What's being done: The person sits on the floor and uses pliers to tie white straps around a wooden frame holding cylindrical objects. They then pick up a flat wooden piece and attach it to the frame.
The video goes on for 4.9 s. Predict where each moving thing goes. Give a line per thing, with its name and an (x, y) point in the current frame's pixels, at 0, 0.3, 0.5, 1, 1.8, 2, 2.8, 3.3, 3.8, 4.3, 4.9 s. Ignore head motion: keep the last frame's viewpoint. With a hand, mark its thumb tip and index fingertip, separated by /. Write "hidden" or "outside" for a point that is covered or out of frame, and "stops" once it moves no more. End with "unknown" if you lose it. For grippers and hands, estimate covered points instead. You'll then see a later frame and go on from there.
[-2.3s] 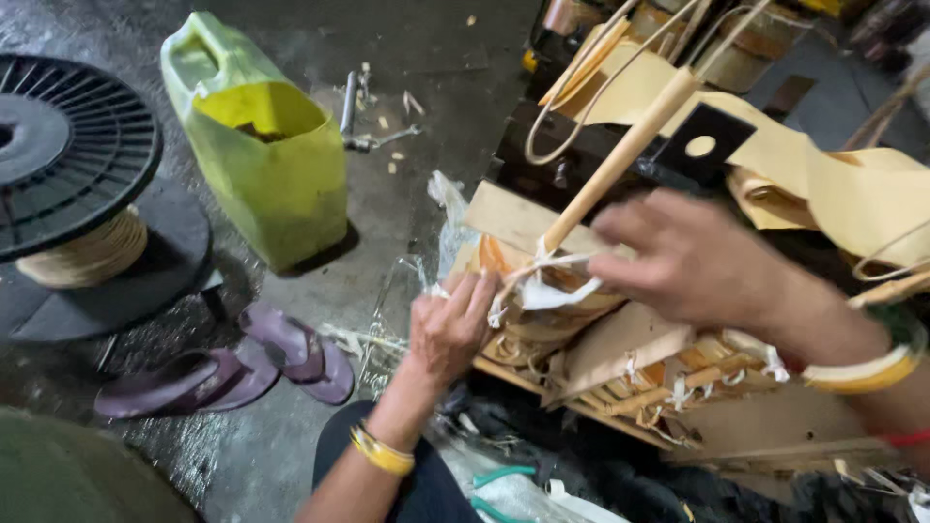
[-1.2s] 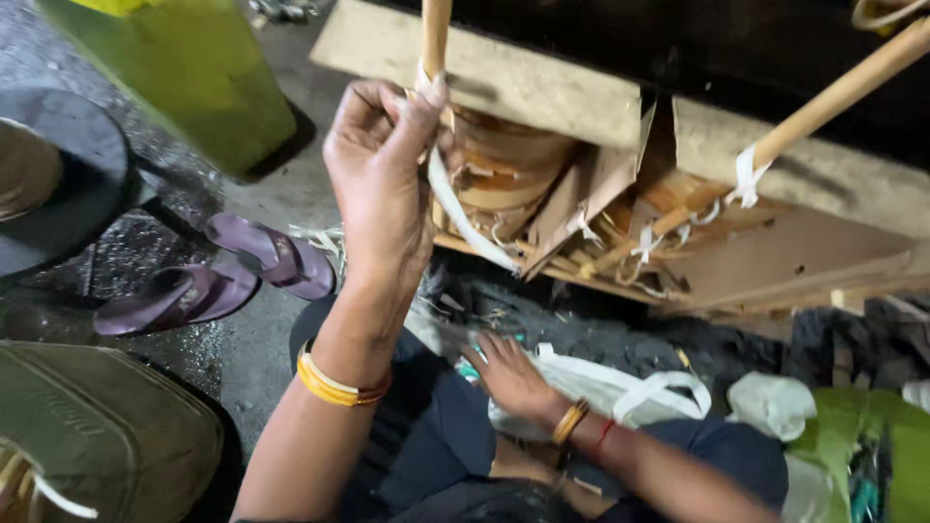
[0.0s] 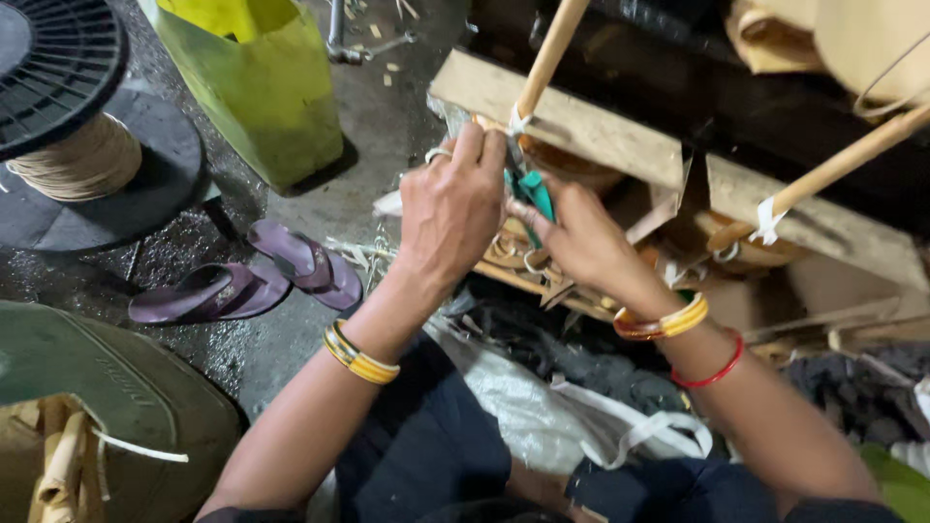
teal-handled pliers: (529, 186) (527, 191) (517, 182) (528, 209) (515, 398) stops
short white cloth strap: (516, 128) (375, 187) (363, 180) (414, 152) (492, 109) stops
long white cloth strap: (654, 429) (654, 429) (654, 429) (654, 429) (647, 421) (664, 428) (646, 427) (639, 419) (622, 399) (601, 361) (553, 350)
left hand: (492, 166)/(489, 150) (468, 177)/(464, 171) (443, 169)/(450, 155) (409, 184)/(414, 182) (488, 321)/(493, 307) (545, 317)/(550, 305) (565, 297)/(542, 278) (568, 301)/(554, 274) (588, 304)/(587, 291) (559, 330)/(553, 328) (540, 264)/(540, 253)
right hand: (511, 208)/(515, 183) (502, 209)/(513, 197) (496, 204)/(504, 203) (494, 206)/(491, 210) (604, 431)/(603, 432) (611, 412)/(607, 411) (596, 456)/(597, 454) (568, 328)/(567, 329) (585, 298)/(570, 287) (573, 310)/(565, 314) (528, 280)/(532, 293)

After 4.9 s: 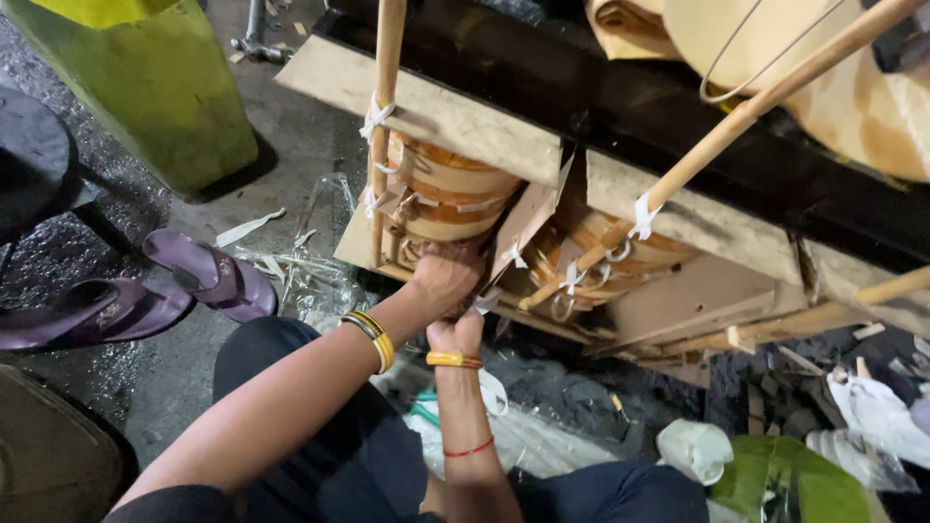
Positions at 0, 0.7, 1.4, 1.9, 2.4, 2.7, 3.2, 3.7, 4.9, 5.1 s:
long white cloth strap: (487, 356) (477, 348) (477, 311) (478, 334) (468, 331) (467, 313) (475, 319) (473, 362) (483, 353) (487, 370)
left hand: (469, 270)/(468, 259) (476, 301)/(478, 289) (475, 319)/(479, 307) (478, 324)/(487, 326) (480, 319)/(478, 326) (468, 320)/(470, 325) (469, 327)/(465, 321) (472, 328)/(473, 326) (473, 318)/(475, 320) (486, 357)/(483, 343)
right hand: (466, 286)/(469, 298) (498, 320)/(494, 315) (473, 320)/(488, 294) (476, 343)/(478, 333) (479, 347)/(473, 340) (486, 321)/(476, 315) (490, 323)/(489, 315) (480, 336)/(473, 345) (500, 332)/(488, 314) (488, 343)/(479, 321)

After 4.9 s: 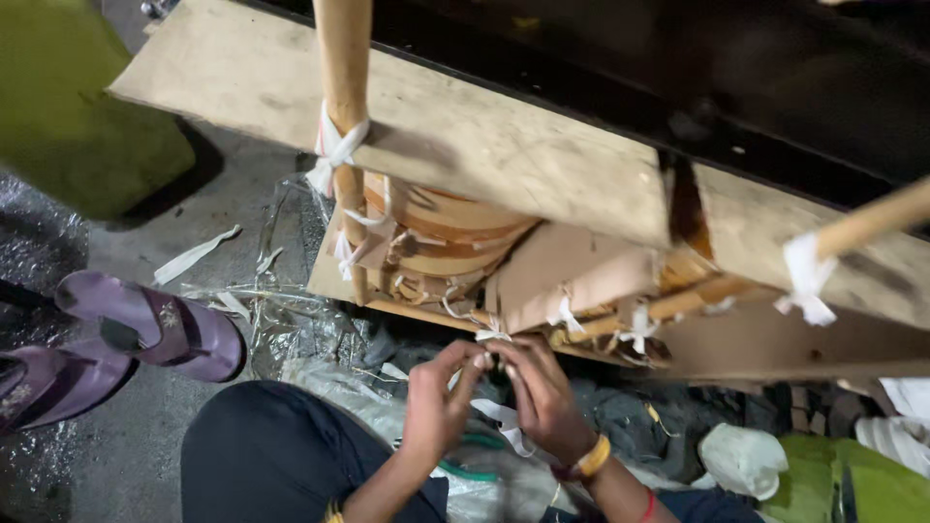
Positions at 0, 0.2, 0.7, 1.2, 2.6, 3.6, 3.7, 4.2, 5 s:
teal-handled pliers: (465, 468) (465, 468) (465, 468) (465, 468) (465, 468) (531, 384) (521, 371) (502, 357) outside
long white cloth strap: (497, 407) (505, 434) (490, 407) (478, 407) (508, 394) (487, 426) (480, 421) (470, 410) (467, 397)
left hand: (482, 360)/(483, 359) (503, 420)/(498, 401) (479, 360)/(472, 332) (479, 357)/(482, 343) (495, 348)/(494, 351) (485, 350)/(492, 349) (483, 346)/(494, 356) (478, 344)/(483, 352) (415, 370)/(427, 354)
right hand: (516, 374)/(500, 351) (500, 389)/(490, 363) (504, 375)/(494, 364) (507, 384)/(492, 364) (485, 438)/(479, 419) (528, 397)/(528, 379) (517, 383)/(525, 365) (504, 369)/(501, 351) (489, 404)/(475, 401)

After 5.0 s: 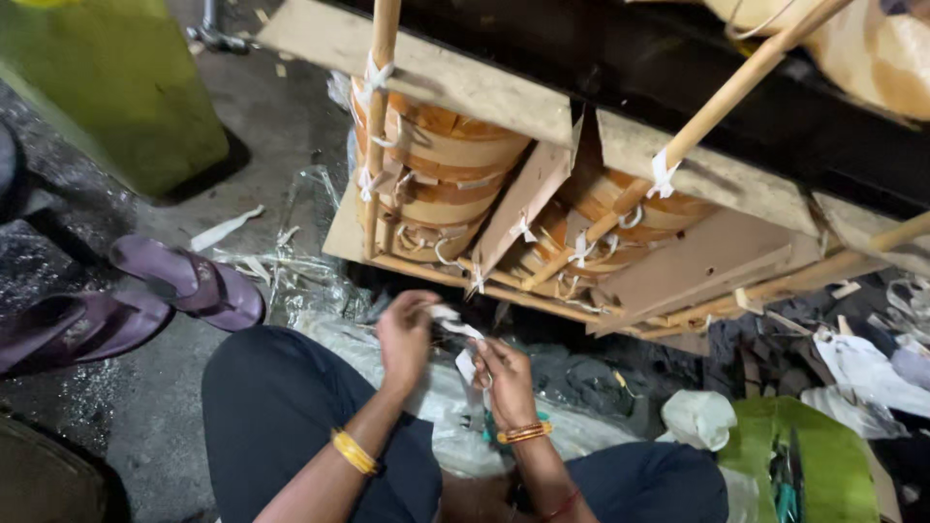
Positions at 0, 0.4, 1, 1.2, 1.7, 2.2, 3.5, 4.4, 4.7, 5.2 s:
long white cloth strap: (462, 334) (473, 365) (468, 331) (465, 320) (471, 325) (472, 334) (462, 324) (456, 310) (460, 314) (453, 300)
left hand: (423, 305)/(432, 294) (504, 317)/(502, 316) (458, 324)/(450, 324) (438, 306)/(435, 311) (458, 304)/(458, 298) (465, 283)/(456, 283) (466, 328)/(474, 326) (448, 316)/(449, 320) (448, 324)/(445, 321) (426, 295)/(425, 289)
right hand: (479, 345)/(467, 346) (502, 306)/(487, 295) (477, 302)/(468, 307) (463, 306)/(460, 308) (459, 304)/(454, 303) (479, 323)/(482, 303) (462, 339)/(462, 334) (461, 313)/(456, 320) (479, 314)/(467, 316) (490, 312)/(484, 319)

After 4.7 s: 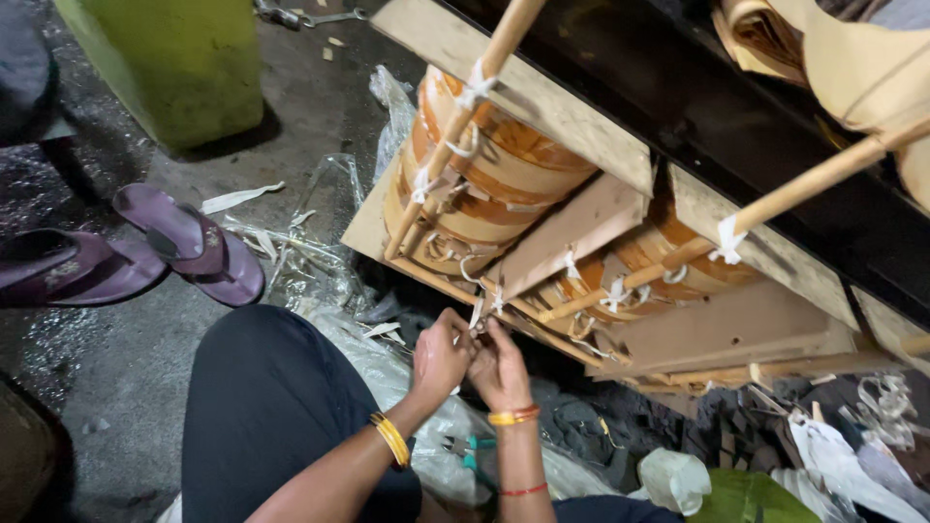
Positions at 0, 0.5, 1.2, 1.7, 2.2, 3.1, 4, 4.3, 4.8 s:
teal-handled pliers: (468, 453) (468, 453) (468, 453) (468, 453) (468, 453) (468, 453) (468, 453) (468, 453) (503, 428)
long white cloth strap: (475, 323) (470, 307) (476, 313) (481, 351) (473, 341) (477, 359) (468, 355) (469, 361) (470, 321)
left hand: (464, 330)/(461, 328) (444, 298)/(443, 292) (461, 311)/(465, 325) (475, 336)/(469, 326) (456, 325)/(463, 305) (446, 320)/(451, 294) (472, 314)/(474, 323) (475, 315)/(471, 320) (480, 323)/(471, 309)
right hand: (492, 326)/(480, 325) (504, 325)/(498, 332) (499, 329)/(494, 321) (486, 343)/(480, 323) (483, 335)/(480, 324) (503, 350)/(496, 338) (481, 351)/(471, 341) (457, 415)/(446, 397) (500, 447)/(504, 423)

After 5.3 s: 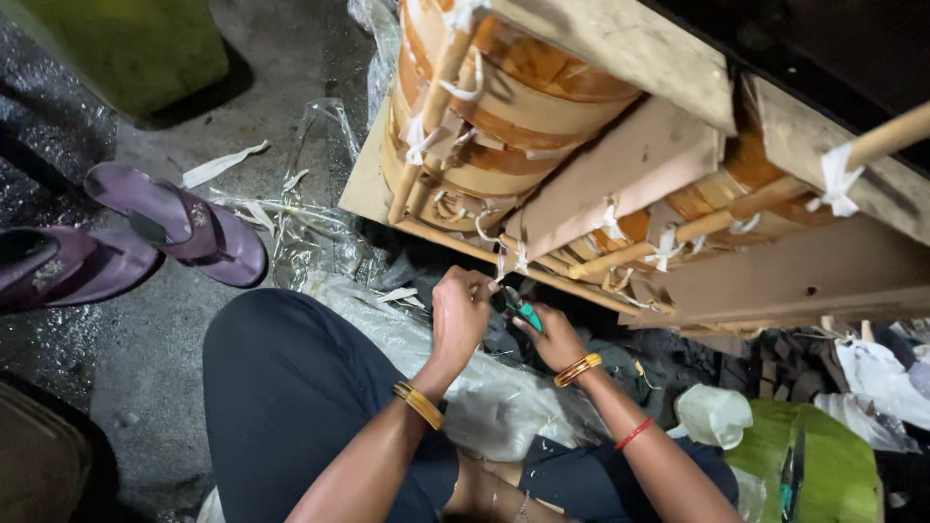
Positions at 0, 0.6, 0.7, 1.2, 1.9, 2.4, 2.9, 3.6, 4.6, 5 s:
teal-handled pliers: (523, 308) (513, 297) (524, 314) (528, 433) stops
long white cloth strap: (491, 288) (469, 329) (470, 326) (540, 371) (716, 405) (734, 418) (719, 377) (728, 367) (759, 303) (741, 347)
left hand: (487, 282)/(488, 280) (481, 288)/(487, 296) (472, 282)/(474, 289) (554, 345)/(556, 337) (777, 316)/(781, 301) (780, 302)/(773, 289) (778, 303)/(756, 281) (760, 291)/(735, 292) (717, 337)/(722, 309) (744, 315)/(742, 319)
right hand: (516, 322)/(522, 314) (506, 308)/(511, 291) (506, 328)/(515, 321) (538, 377)/(528, 361) (800, 366)/(809, 349) (810, 327)/(816, 318) (780, 308)/(786, 298) (785, 339)/(815, 326) (795, 330)/(830, 333) (771, 367)/(767, 355)

